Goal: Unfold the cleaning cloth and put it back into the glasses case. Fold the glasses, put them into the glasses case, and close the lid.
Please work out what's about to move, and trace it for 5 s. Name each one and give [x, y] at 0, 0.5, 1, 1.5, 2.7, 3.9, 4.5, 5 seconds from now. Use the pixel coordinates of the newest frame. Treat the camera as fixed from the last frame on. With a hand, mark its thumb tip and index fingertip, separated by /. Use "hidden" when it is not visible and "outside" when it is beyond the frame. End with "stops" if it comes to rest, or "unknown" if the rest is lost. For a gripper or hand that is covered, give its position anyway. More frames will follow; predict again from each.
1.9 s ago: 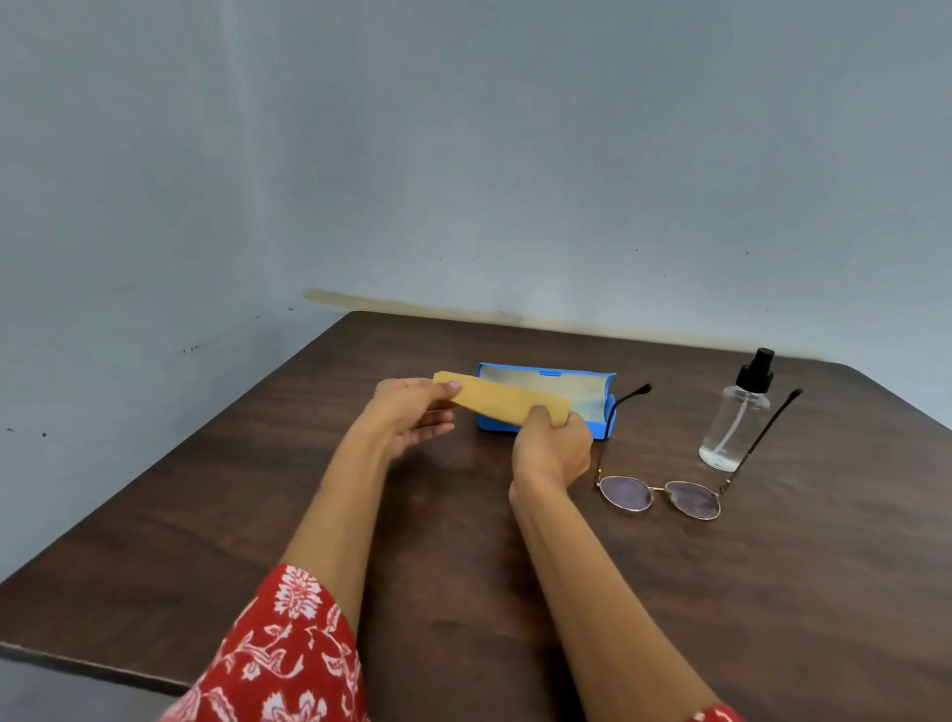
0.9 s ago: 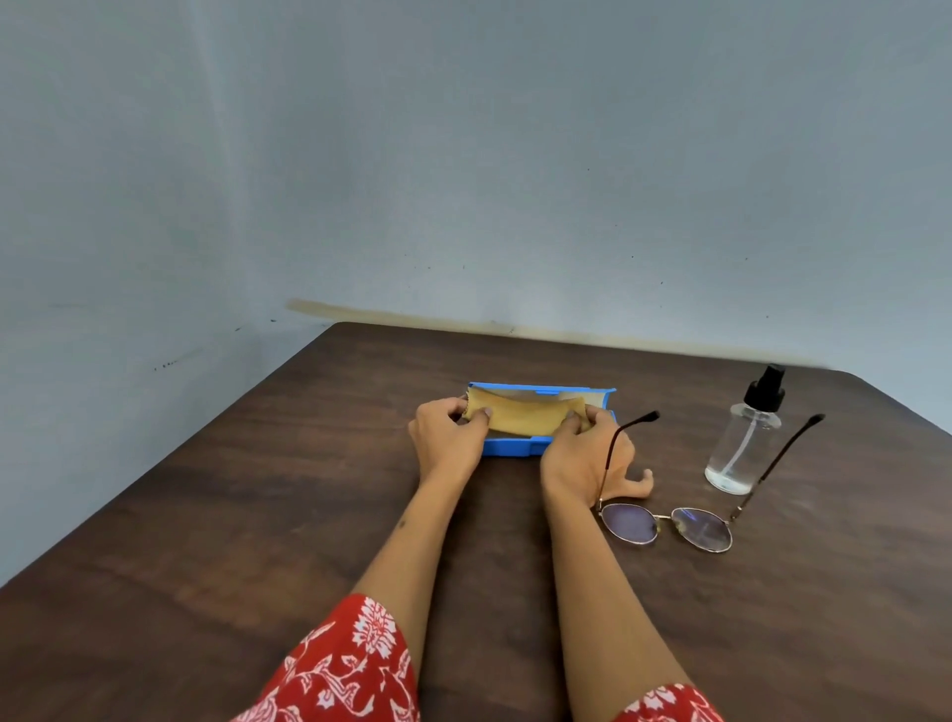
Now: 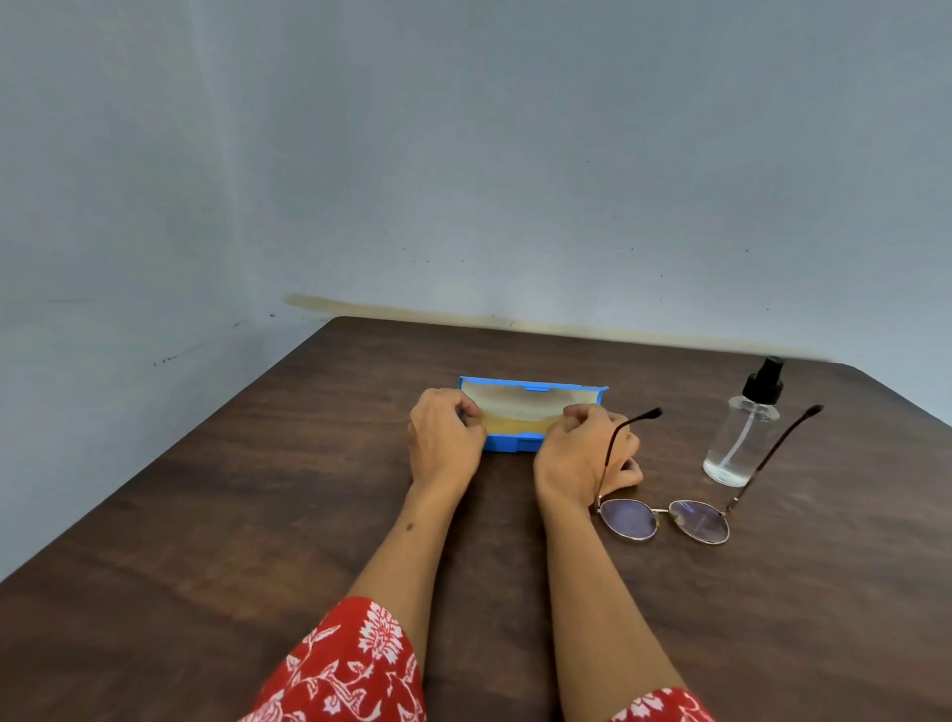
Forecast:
metal-framed glasses: [663, 514] [663, 514] [663, 514] [663, 514] [622, 491] [611, 489] [610, 495] [596, 474]
left hand: [462, 418]/[477, 413] [479, 413]/[476, 429] [466, 414]/[467, 428] [476, 396]/[445, 372] [565, 469]/[566, 463] [554, 474]/[561, 466] [567, 476]/[565, 467] [543, 459]/[533, 455]
right hand: [580, 422]/[572, 410] [558, 415]/[560, 432] [556, 425]/[569, 407] [518, 404]/[515, 354] [722, 468]/[702, 450] [665, 478]/[652, 464] [676, 484]/[659, 473] [694, 464]/[684, 463]

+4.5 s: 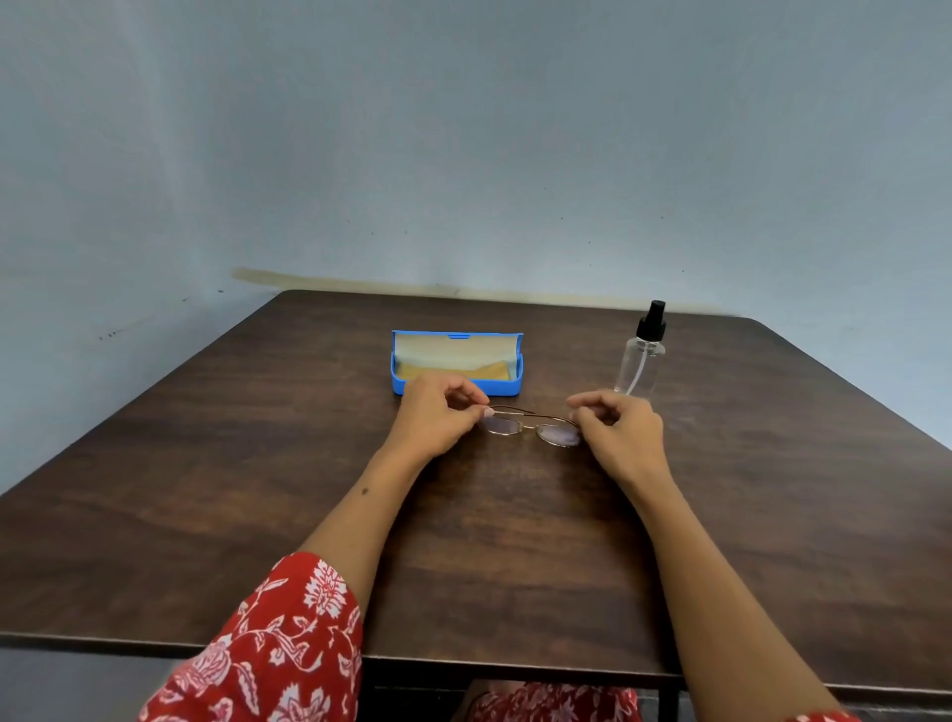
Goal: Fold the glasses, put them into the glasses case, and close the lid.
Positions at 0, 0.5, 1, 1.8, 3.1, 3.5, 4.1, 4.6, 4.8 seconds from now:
metal-framed glasses: [530, 426] [516, 408] [507, 385] [462, 363] [462, 373] [461, 372] [461, 372] hidden hidden
blue glasses case: [457, 365] [457, 365] [457, 365] [457, 365] [457, 365] [457, 365] [510, 380] [510, 390] [509, 391]
left hand: [491, 411]/[488, 403] [470, 397]/[461, 394] [456, 367]/[453, 371] [412, 359]/[406, 354] [417, 363]/[411, 370] [407, 317]/[368, 316] [465, 328]/[444, 344] [482, 369]/[446, 354] [484, 373]/[454, 358]
right hand: [580, 411]/[566, 402] [592, 391]/[582, 390] [559, 400]/[555, 393] [507, 353]/[506, 354] [529, 352]/[545, 348] [513, 327]/[537, 330] [556, 334]/[569, 353] [541, 374]/[574, 359] [539, 381]/[570, 362]

